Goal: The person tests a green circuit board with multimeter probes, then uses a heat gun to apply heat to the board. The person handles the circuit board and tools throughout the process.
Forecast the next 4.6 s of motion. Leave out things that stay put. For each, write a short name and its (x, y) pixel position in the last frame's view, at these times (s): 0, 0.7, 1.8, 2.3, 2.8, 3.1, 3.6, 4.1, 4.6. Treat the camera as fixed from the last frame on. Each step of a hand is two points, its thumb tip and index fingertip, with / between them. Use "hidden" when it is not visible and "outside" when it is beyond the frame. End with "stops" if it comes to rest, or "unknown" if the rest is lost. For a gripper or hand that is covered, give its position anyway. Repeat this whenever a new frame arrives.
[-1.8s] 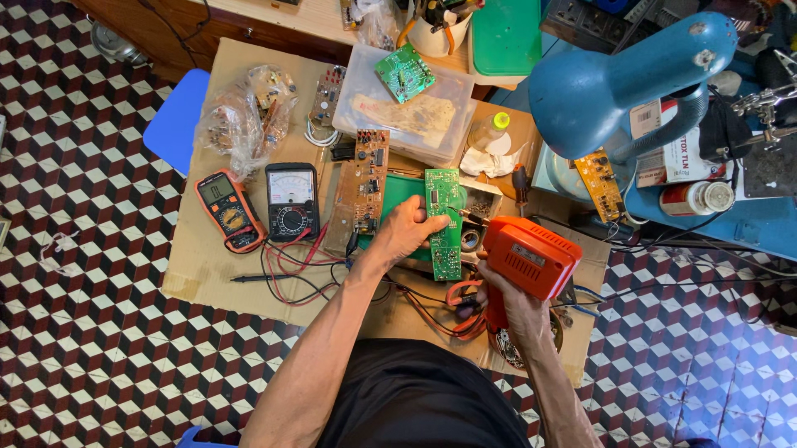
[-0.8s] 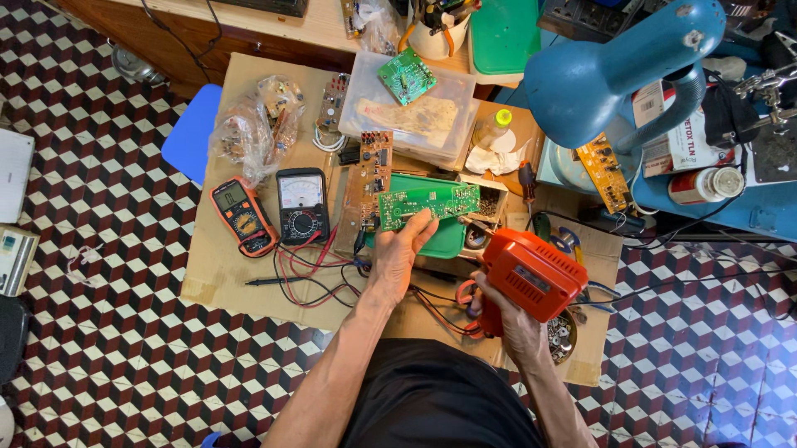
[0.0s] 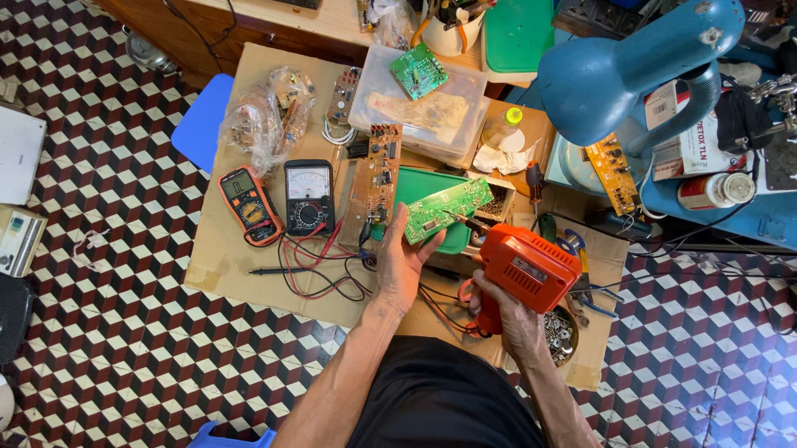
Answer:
long green circuit board: (448, 209) (445, 208) (430, 202) stops
orange soldering gun: (526, 270) (529, 274) (526, 231) (527, 231) (526, 233) (547, 244) (536, 275) (533, 271) (523, 266)
left hand: (399, 212)/(413, 204) (432, 232)/(426, 209) (425, 229)/(430, 221) (424, 228)/(429, 221) (424, 229)/(429, 222) (424, 231)/(429, 225) (425, 229)/(425, 225) (425, 228)/(426, 223) (427, 226)/(431, 220)
right hand: (480, 276)/(479, 270) (486, 283)/(481, 275) (495, 247)/(499, 247) (495, 246)/(497, 247) (494, 246)/(498, 249) (509, 252)/(511, 250) (491, 282)/(487, 270) (487, 279)/(483, 266) (479, 278)/(476, 268)

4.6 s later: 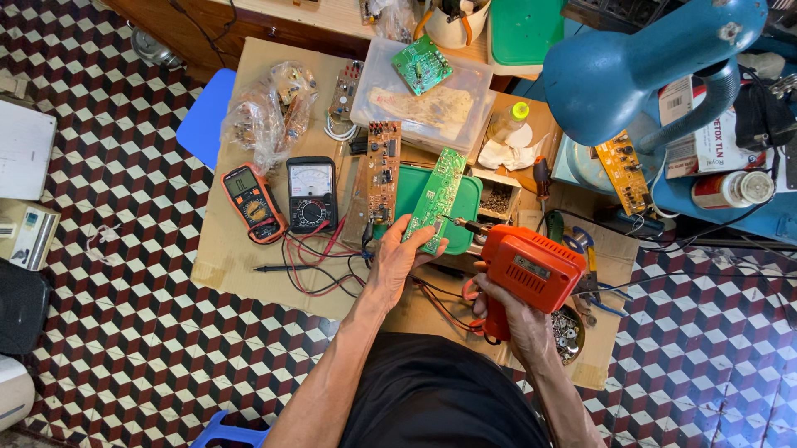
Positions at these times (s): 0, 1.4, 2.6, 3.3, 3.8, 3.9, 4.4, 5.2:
orange soldering gun: (530, 270) (521, 261) (524, 256) (524, 252) (525, 250) (524, 250) (547, 265) (589, 300)
right hand: (484, 281)/(481, 270) (479, 274)/(475, 266) (483, 271)/(479, 267) (483, 267)/(480, 263) (485, 267)/(481, 262) (485, 267)/(481, 262) (504, 279)/(498, 268) (584, 322)/(610, 317)

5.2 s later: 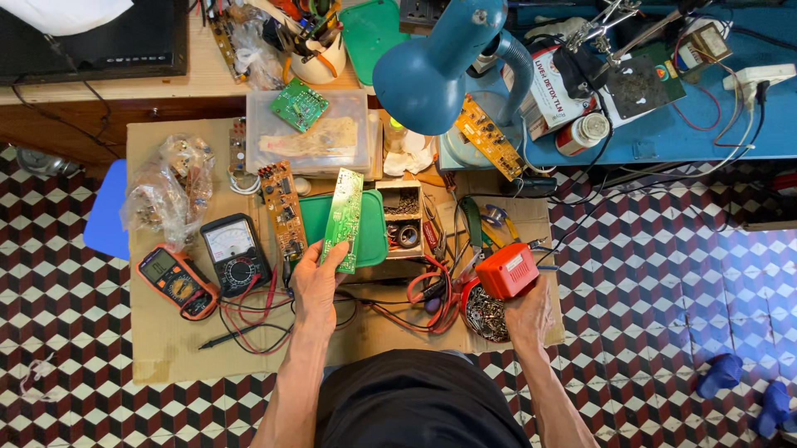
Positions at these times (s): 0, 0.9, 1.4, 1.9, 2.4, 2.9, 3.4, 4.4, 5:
long green circuit board: (344, 221) (172, 133) (247, 154) (261, 142) (259, 155) stops
orange soldering gun: (507, 271) (476, 282) (467, 312) (442, 298) (339, 231) (321, 235) (333, 237) stops
tiny electronic component: hidden hidden hidden hidden hidden hidden hidden (284, 293) (332, 282)
left hand: (341, 246)/(336, 238) (167, 152)/(170, 151) (247, 166)/(247, 169) (261, 162)/(259, 161) (237, 171)/(236, 171) (217, 251)/(229, 242) (192, 307)/(202, 294) (266, 297)/(283, 284) (319, 285)/(335, 274)
right hand: (510, 292)/(528, 279) (471, 295)/(497, 274) (447, 310)/(475, 295) (432, 306)/(462, 299) (362, 240)/(352, 210) (346, 241)/(344, 206) (308, 272)/(304, 263) (300, 306)/(302, 288) (334, 295)/(336, 281)

